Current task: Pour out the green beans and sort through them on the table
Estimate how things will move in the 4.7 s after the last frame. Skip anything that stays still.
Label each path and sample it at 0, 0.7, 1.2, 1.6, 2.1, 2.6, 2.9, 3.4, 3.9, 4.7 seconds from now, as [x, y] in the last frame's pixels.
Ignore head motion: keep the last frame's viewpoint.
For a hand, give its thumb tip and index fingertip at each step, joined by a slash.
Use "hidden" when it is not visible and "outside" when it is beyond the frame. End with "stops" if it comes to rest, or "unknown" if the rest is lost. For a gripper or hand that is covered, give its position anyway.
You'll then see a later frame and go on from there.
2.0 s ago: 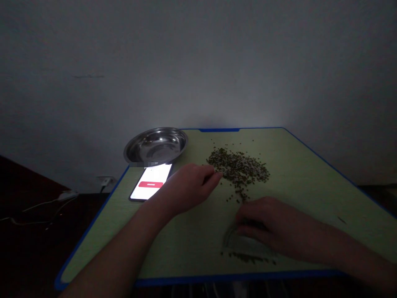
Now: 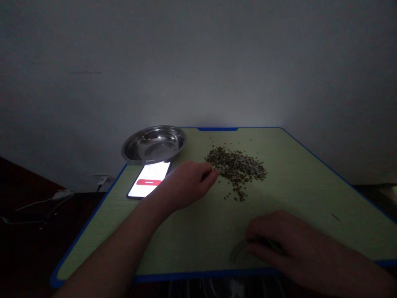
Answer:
clear plastic protractor: [259, 257] [239, 224] [254, 173] [266, 142] [248, 140] [215, 138] [211, 147] [219, 164] [231, 169] [227, 145]
pile of green beans: [236, 166] [236, 166] [236, 166] [236, 166] [236, 166] [236, 166] [236, 166] [229, 172] [233, 176] [233, 166]
left hand: [219, 173]/[204, 187] [217, 173]/[202, 186] [213, 172]/[201, 185] [211, 171]/[199, 184] [208, 172]/[197, 184] [206, 175]/[197, 187] [207, 176]/[197, 189] [203, 170]/[193, 183] [203, 161]/[191, 175] [190, 145]/[181, 166]
right hand: [246, 251]/[249, 258] [233, 215]/[237, 222] [246, 165]/[248, 170] [257, 137]/[263, 143] [242, 138]/[242, 136] [211, 134]/[211, 131] [203, 144]/[205, 144] [208, 162]/[209, 165] [221, 161]/[221, 164] [221, 140]/[221, 137]

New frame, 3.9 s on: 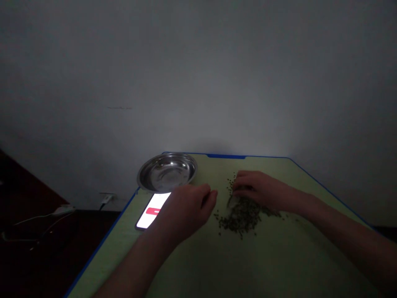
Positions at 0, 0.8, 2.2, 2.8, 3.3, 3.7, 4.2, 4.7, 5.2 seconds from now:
clear plastic protractor: [243, 204] [237, 173] [210, 219] [239, 225] [263, 225] [258, 234] [274, 243] [284, 258] [274, 260]
left hand: [215, 194]/[204, 208] [206, 180]/[196, 199] [205, 180]/[196, 199] [209, 181]/[199, 201] [212, 183]/[200, 202] [215, 186]/[203, 205] [218, 189]/[204, 208] [220, 191]/[206, 208] [221, 191]/[206, 209]
right hand: [233, 194]/[233, 196] [231, 167]/[231, 164] [201, 220]/[197, 220] [234, 220]/[231, 222] [253, 213]/[254, 219] [246, 223]/[247, 228] [259, 231]/[262, 238] [270, 247]/[274, 254] [261, 250]/[265, 255]

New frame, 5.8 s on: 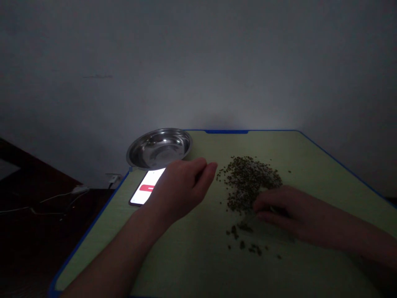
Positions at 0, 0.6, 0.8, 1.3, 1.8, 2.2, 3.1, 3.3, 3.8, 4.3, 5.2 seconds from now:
clear plastic protractor: [268, 227] [258, 223] [261, 219] [257, 232] [257, 225] [255, 226] [295, 248] [287, 263] [251, 271] [253, 288] [257, 295]
right hand: [254, 216]/[259, 223] [247, 213]/[247, 218] [250, 208]/[249, 214] [245, 221]/[247, 226] [246, 212]/[247, 218] [243, 213]/[245, 218] [282, 227]/[289, 240] [271, 239]/[279, 252] [237, 254]/[239, 259] [240, 271]/[244, 276] [249, 278]/[252, 289]

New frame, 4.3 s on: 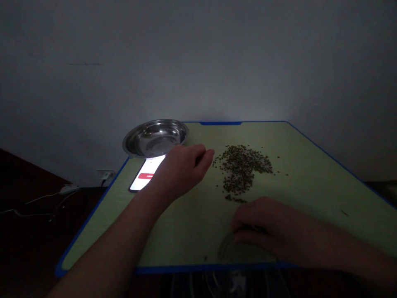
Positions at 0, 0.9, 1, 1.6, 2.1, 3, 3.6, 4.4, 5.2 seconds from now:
clear plastic protractor: [246, 250] [249, 256] [244, 241] [210, 249] [269, 180] [276, 174] [269, 182] [256, 188] [262, 195]
left hand: [213, 153]/[198, 168] [212, 153]/[200, 170] [212, 154]/[200, 170] [212, 154]/[200, 170] [211, 153]/[198, 170] [211, 157]/[197, 172] [212, 159]/[198, 174] [213, 159]/[198, 174] [214, 162]/[200, 176]
right hand: [234, 237]/[238, 243] [242, 243]/[245, 253] [234, 231]/[243, 241] [202, 238]/[206, 243] [256, 168]/[259, 176] [266, 164]/[276, 169] [257, 169]/[268, 175] [247, 179]/[244, 183] [251, 185]/[260, 195]

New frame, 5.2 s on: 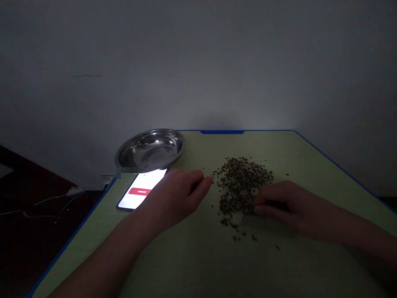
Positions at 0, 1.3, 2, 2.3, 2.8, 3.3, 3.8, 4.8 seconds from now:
clear plastic protractor: [265, 223] [270, 225] [265, 224] [260, 228] [255, 228] [250, 223] [236, 226] [270, 266]
right hand: [252, 211]/[263, 222] [251, 214]/[259, 224] [248, 211]/[252, 221] [245, 214]/[249, 223] [239, 212]/[246, 220] [235, 210]/[241, 216] [225, 214]/[229, 217] [255, 240]/[261, 250]

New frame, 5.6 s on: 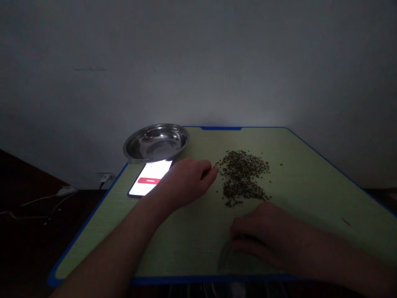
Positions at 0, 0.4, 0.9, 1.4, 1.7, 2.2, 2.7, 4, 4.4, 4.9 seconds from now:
clear plastic protractor: [247, 259] [273, 209] [291, 159] [262, 173] [267, 171] [259, 193] [258, 198] [294, 238] [294, 257] [307, 266]
pile of green beans: [243, 175] [243, 175] [243, 175] [239, 175] [240, 176] [239, 175] [241, 184] stops
right hand: [234, 246]/[239, 254] [262, 195]/[267, 203] [287, 149]/[293, 159] [253, 161]/[261, 171] [255, 158]/[261, 169] [249, 183]/[254, 190] [248, 186]/[252, 192] [279, 220]/[295, 225] [279, 233]/[302, 242] [292, 241]/[311, 251]

